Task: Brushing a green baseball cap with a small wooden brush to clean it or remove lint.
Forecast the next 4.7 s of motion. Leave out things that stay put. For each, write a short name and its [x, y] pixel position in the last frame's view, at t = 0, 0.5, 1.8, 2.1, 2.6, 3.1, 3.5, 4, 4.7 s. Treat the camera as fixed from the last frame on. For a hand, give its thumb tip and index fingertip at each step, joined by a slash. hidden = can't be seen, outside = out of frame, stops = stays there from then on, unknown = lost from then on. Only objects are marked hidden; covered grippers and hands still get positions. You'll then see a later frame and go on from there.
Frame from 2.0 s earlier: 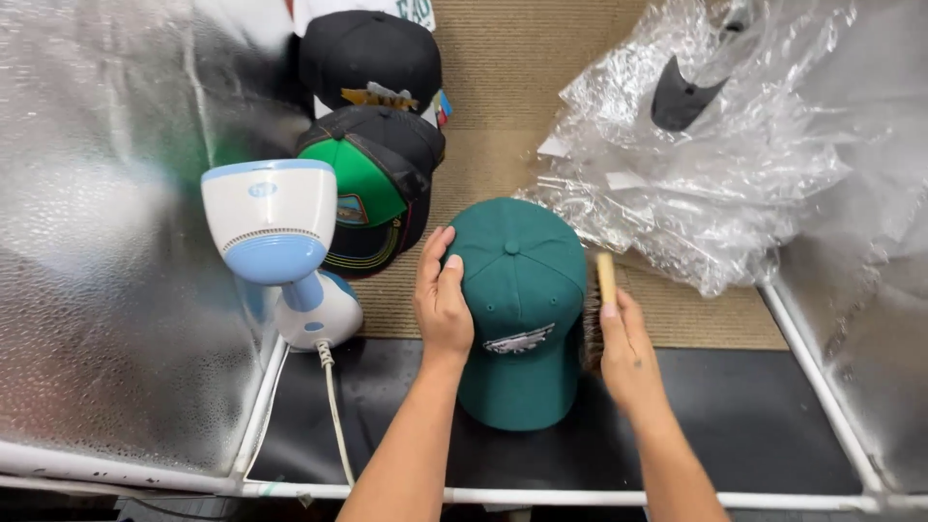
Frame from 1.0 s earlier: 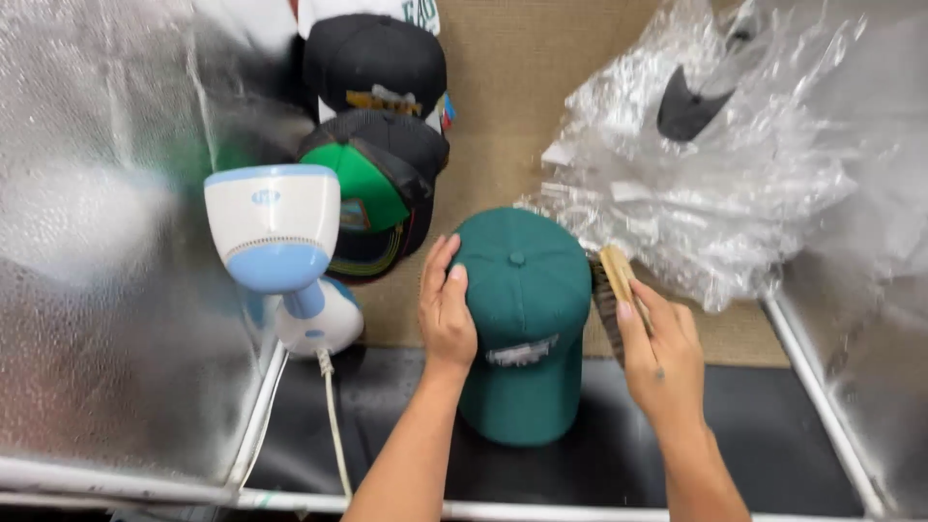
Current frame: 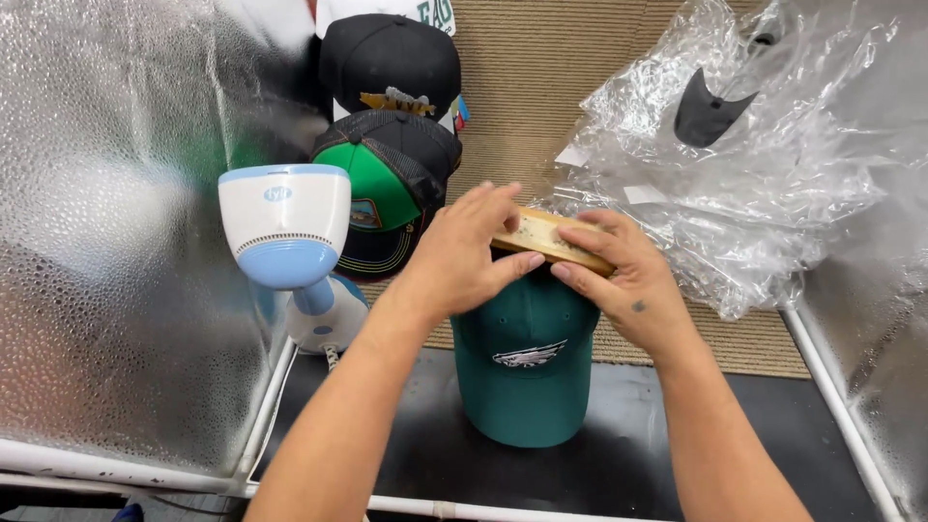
small wooden brush: [551, 242] [520, 200] [506, 196] [460, 225] [504, 197] [525, 205] [476, 196] [572, 236] [437, 268]
left hand: [542, 260]/[514, 231] [509, 209]/[516, 189] [508, 190]/[506, 192] [470, 222]/[447, 246] [505, 193]/[500, 199] [519, 208]/[523, 196] [466, 216]/[461, 200] [567, 250]/[568, 237] [448, 255]/[450, 267]
right hand: [555, 271]/[564, 232] [504, 343]/[506, 316] stops

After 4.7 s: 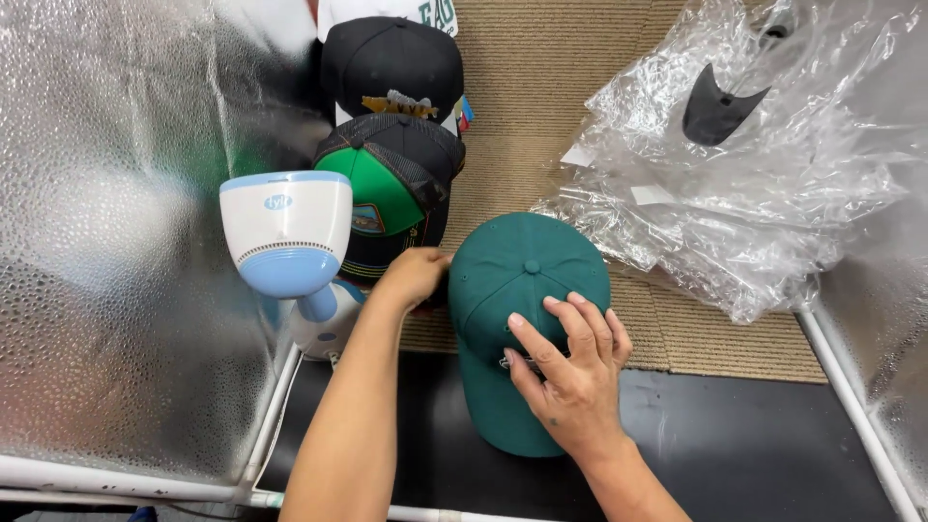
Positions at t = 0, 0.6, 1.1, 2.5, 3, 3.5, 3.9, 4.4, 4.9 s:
small wooden brush: [444, 270] [496, 200] [505, 202] [436, 267] [440, 323] [455, 281] [435, 314] [443, 243] [426, 295]
left hand: [455, 257]/[456, 269] [496, 220]/[486, 209] [502, 198]/[503, 198] [434, 286]/[423, 259] [443, 331]/[433, 310] [461, 321]/[434, 275] [430, 323]/[430, 306] [443, 247]/[438, 230] [420, 308]/[422, 299]

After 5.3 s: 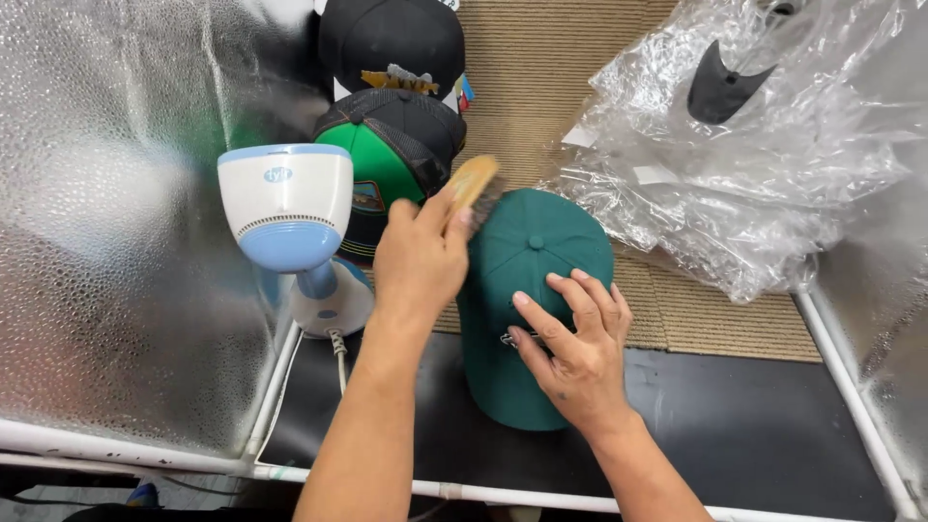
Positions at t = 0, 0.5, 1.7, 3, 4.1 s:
small wooden brush: [467, 196] [480, 173] [539, 167] [467, 196] [564, 241]
left hand: [461, 214]/[449, 187] [473, 182]/[469, 167] [538, 181]/[536, 163] [462, 220]/[455, 199] [505, 283]/[468, 229]
right hand: [516, 323]/[518, 301] [518, 327]/[520, 304] [523, 322]/[522, 300] [518, 321]/[519, 299] [583, 281]/[597, 251]

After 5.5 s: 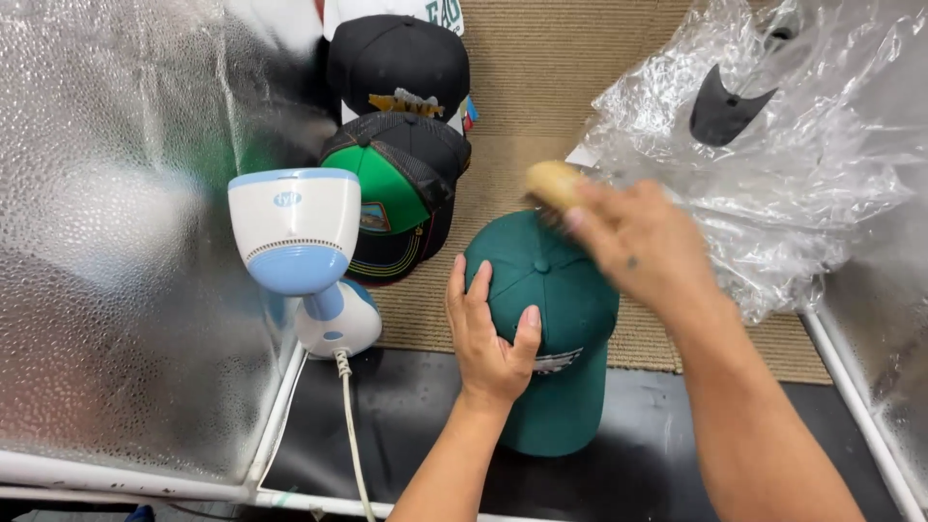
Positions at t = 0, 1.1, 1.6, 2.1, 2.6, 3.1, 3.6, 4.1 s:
small wooden brush: [566, 196] [629, 304] [594, 226] [635, 306] [656, 280] [541, 336] [650, 274] [641, 325]
left hand: [533, 309]/[487, 263] [508, 208]/[511, 212] [501, 209]/[510, 215] [501, 207]/[508, 216] [503, 208]/[511, 225] [503, 211]/[508, 216] stops
right hand: [552, 242]/[557, 225] [618, 278]/[615, 275] [611, 223]/[604, 218] [653, 304]/[645, 281] [650, 313]/[665, 269] [550, 377]/[549, 343] [641, 306]/[660, 273] [648, 335]/[658, 306]

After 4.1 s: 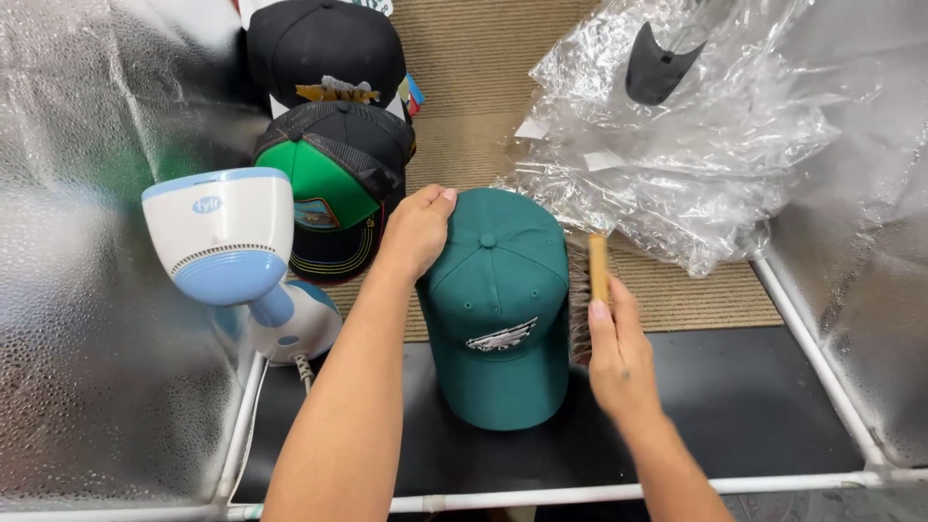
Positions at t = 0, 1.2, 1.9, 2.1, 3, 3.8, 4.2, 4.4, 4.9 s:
small wooden brush: [592, 293] [577, 262] [586, 272] [514, 236] [486, 226] [576, 249] [578, 261] [585, 297] [584, 247]
right hand: [597, 302]/[607, 272] [598, 282]/[602, 238] [592, 265]/[589, 263] [539, 254]/[536, 222] [507, 237]/[489, 209] [589, 244]/[588, 232] [598, 262]/[594, 230] [596, 293]/[596, 281] [589, 247]/[599, 240]

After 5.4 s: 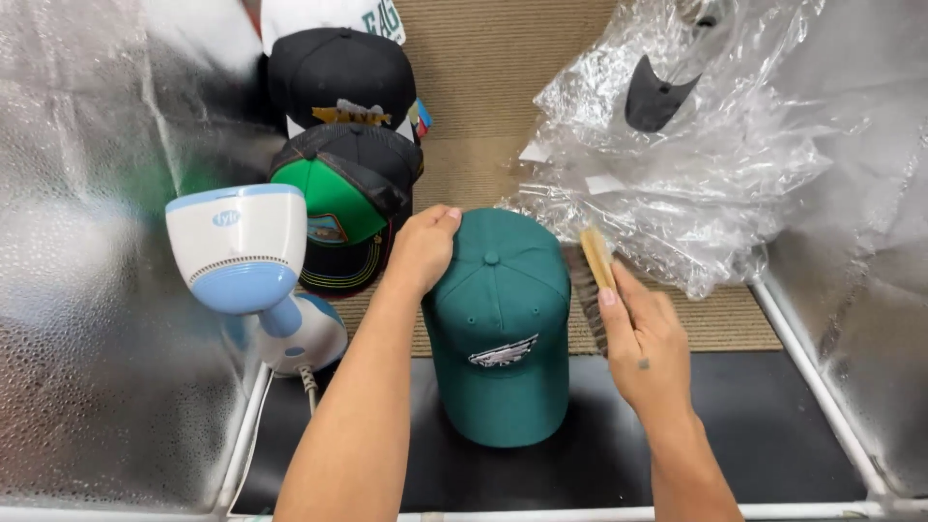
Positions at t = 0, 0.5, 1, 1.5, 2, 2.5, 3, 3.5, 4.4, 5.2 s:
small wooden brush: [594, 281] [502, 220] [511, 230] [582, 282] [515, 178] [497, 204] [500, 198] [502, 193] hidden [412, 249]
left hand: [454, 209]/[462, 212] [453, 211]/[464, 213] [454, 211]/[466, 213] [449, 210]/[459, 209] [445, 212]/[448, 212] [491, 221]/[491, 191] [461, 213]/[461, 218] [506, 194]/[505, 187] [458, 221]/[428, 246] [414, 245]/[409, 264]
right hand: [603, 288]/[612, 263] [515, 230]/[518, 205] [527, 230]/[523, 215] [591, 283]/[591, 281] [509, 175]/[539, 184] [507, 285]/[516, 271] [477, 333]/[489, 300] stops

